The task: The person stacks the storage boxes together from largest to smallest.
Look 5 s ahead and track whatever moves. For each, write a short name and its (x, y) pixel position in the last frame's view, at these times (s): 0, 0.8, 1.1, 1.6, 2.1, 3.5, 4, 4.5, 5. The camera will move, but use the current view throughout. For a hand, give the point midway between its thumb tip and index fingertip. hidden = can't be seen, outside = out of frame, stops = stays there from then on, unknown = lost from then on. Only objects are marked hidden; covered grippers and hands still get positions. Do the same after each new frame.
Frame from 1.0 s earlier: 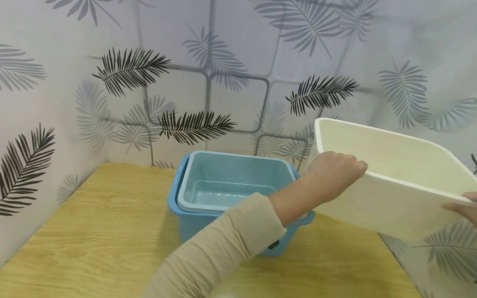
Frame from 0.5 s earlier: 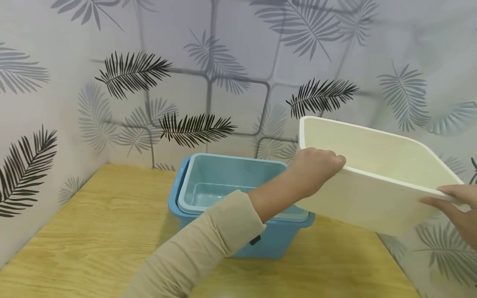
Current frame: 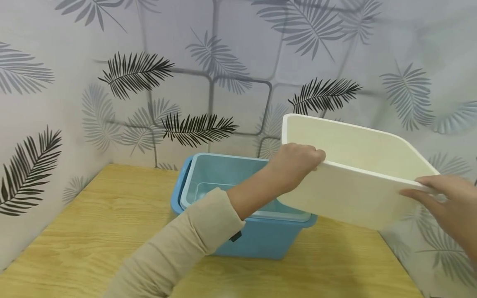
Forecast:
white plastic storage box: (355, 170) (315, 160) (299, 159) (276, 155) (265, 153) (248, 169) (247, 173) (247, 176) (246, 177)
left hand: (308, 166) (275, 160) (260, 160) (242, 159) (233, 157) (219, 179) (217, 185) (217, 190) (216, 192)
right hand: (398, 185) (363, 176) (346, 171) (323, 165) (313, 165) (290, 185) (287, 192) (285, 196) (285, 199)

